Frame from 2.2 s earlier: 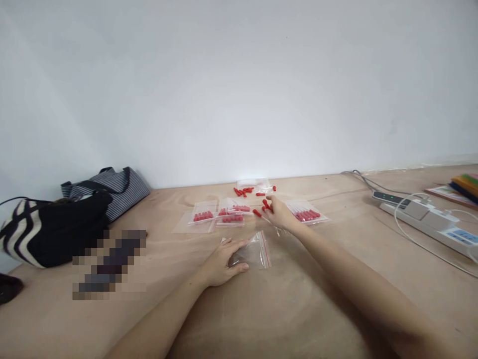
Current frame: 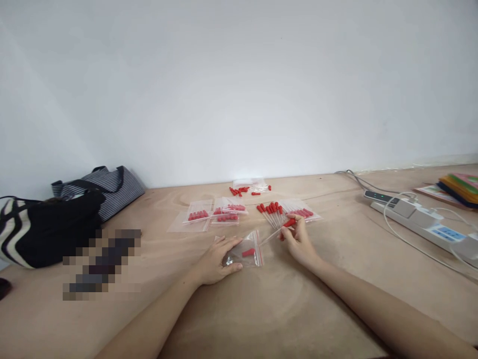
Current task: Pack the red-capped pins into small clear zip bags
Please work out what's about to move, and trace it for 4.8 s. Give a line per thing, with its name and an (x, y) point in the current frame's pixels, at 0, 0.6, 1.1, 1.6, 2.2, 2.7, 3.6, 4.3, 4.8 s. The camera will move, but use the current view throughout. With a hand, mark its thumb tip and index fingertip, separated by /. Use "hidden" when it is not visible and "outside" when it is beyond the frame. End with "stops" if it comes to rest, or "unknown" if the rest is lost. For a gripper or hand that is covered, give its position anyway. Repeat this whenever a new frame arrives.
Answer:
red-capped pin: (278, 231) (247, 247) (242, 250) stops
red-capped pin: hidden hidden (267, 214) (265, 210) (278, 234) (254, 251) (242, 246) stops
red-capped pin: hidden hidden hidden hidden hidden hidden hidden (267, 212) (278, 201)
right hand: (282, 227)/(287, 218) (254, 245)/(254, 243) (265, 217)/(265, 219) (263, 208)/(264, 211) (278, 226)/(284, 219) (262, 251)/(263, 245) (272, 229)/(270, 230) (263, 207)/(264, 207) (281, 190)/(278, 197)

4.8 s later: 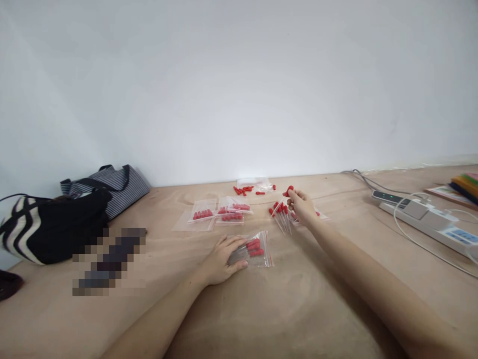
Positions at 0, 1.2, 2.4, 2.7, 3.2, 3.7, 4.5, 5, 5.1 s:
red-capped pin: (283, 200) (264, 254) (250, 259) (250, 259) (250, 259) (250, 259) hidden hidden hidden
red-capped pin: hidden hidden (274, 214) (288, 221) (289, 228) (279, 233) (257, 238) (252, 236) (251, 237)
right hand: (287, 189)/(283, 196) (272, 255)/(275, 253) (269, 211)/(272, 211) (284, 210)/(286, 203) (292, 221)/(298, 221) (284, 229)/(290, 229) (262, 233)/(265, 233) (257, 236)/(257, 237) (257, 236)/(257, 238)

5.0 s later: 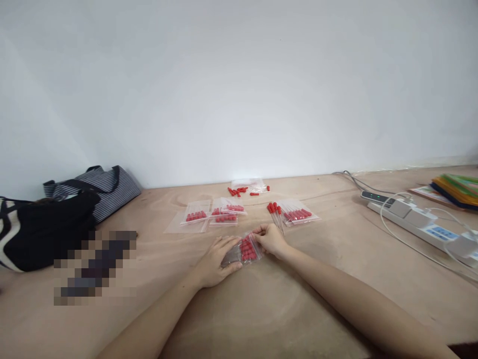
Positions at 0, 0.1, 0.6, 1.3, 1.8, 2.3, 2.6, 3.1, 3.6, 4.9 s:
clear zip bag: (241, 250) (241, 250) (244, 254) (250, 247) (257, 238) (256, 236) (257, 231) (256, 230) stops
left hand: (239, 264)/(243, 240) (239, 264)/(243, 240) (241, 267)/(246, 244) (240, 254)/(246, 249) (248, 255)/(254, 250) (240, 255)/(248, 255) (245, 244)/(249, 241) (252, 244)/(255, 245) (254, 246)/(256, 248) (240, 242)/(244, 244)
right hand: (251, 237)/(251, 238) (251, 237)/(251, 240) (251, 241)/(251, 240) (274, 249)/(277, 249) (273, 263)/(275, 254) (274, 250)/(273, 252) (273, 241)/(270, 244) (267, 240)/(265, 243) (265, 243)/(261, 245) (264, 237)/(263, 240)

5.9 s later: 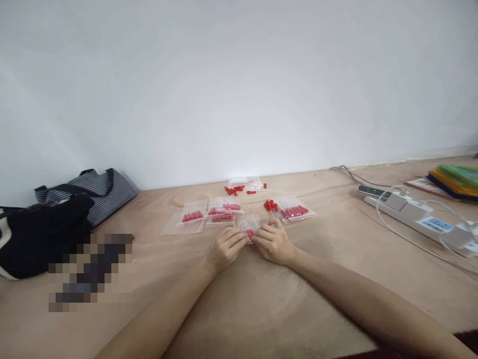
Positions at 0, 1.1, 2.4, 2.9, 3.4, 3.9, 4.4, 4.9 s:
clear zip bag: (248, 228) (276, 200) (290, 202) stops
clear zip bag: (178, 223) (178, 223) (221, 259) (228, 250) stops
red-capped pin: hidden hidden (269, 217) (273, 219) (286, 225) (273, 241) (285, 239) (279, 237)
left hand: (244, 242)/(251, 242) (198, 231)/(193, 222) (217, 293)/(226, 271) (241, 264)/(243, 245) (247, 262)/(245, 241) (249, 263)/(247, 239) (245, 252)/(247, 238) (242, 249)/(245, 246)
right hand: (255, 238)/(252, 241) (295, 207)/(293, 207) (261, 228)/(259, 222) (273, 220)/(270, 215) (276, 221)/(273, 220) (259, 237)/(258, 239) (274, 215)/(268, 224) (276, 214)/(273, 221)

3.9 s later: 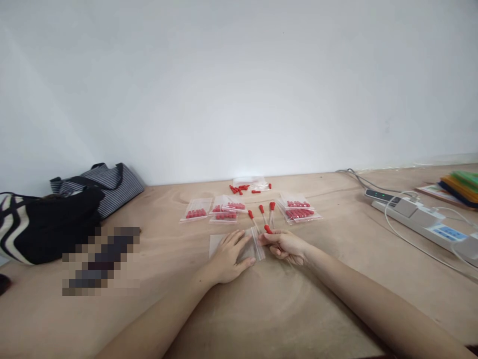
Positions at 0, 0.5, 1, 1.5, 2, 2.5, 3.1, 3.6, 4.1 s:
clear zip bag: (237, 246) (237, 246) (233, 247) (230, 248) (228, 250) (229, 249) (228, 250) (230, 246) (232, 251)
red-capped pin: (278, 240) (289, 239) (284, 237) (278, 232) (276, 231) (282, 230) (275, 234) (282, 231) (282, 231)
left hand: (253, 261)/(252, 237) (249, 250)/(252, 236) (247, 247)/(249, 244) (256, 257)/(254, 234) (250, 247)/(257, 243) (248, 247)/(252, 236) (246, 247)/(252, 234) (243, 240)/(245, 224) (243, 241)/(253, 231)
right hand: (264, 236)/(262, 238) (279, 215)/(273, 224) (281, 214)/(278, 221) (279, 219)/(281, 220) (279, 222)/(286, 222) (283, 220)/(290, 217) (272, 228)/(274, 231) (252, 245)/(253, 249) (249, 248)/(259, 234)

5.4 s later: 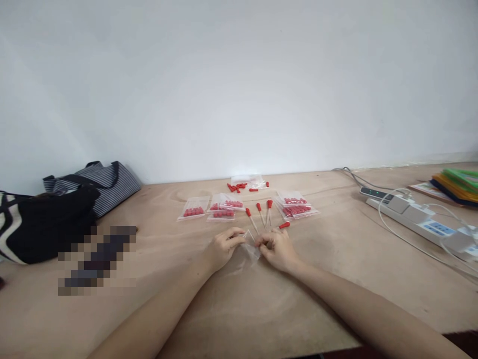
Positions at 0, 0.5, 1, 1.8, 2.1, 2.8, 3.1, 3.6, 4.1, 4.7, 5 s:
clear zip bag: (239, 251) (232, 249) (231, 247) (232, 245) (233, 244) (233, 245) stops
red-capped pin: (279, 228) (279, 228) (279, 228) (267, 233) (251, 243) (239, 252) stops
red-capped pin: (270, 212) (270, 212) (270, 212) (270, 212) (270, 212) (270, 212) (270, 211) (269, 214) (271, 229) (252, 240) (242, 248)
left hand: (239, 240)/(247, 245) (244, 256)/(250, 238) (241, 260)/(244, 233) unknown
right hand: (263, 247)/(255, 247) (259, 261)/(242, 263) (266, 245)/(254, 241) (274, 229)/(276, 231) (255, 249)/(255, 246) (250, 247)/(249, 251) (274, 213)/(267, 211) (278, 208)/(274, 211) (276, 228)/(268, 230) (259, 243)/(254, 241) (257, 243)/(254, 243)

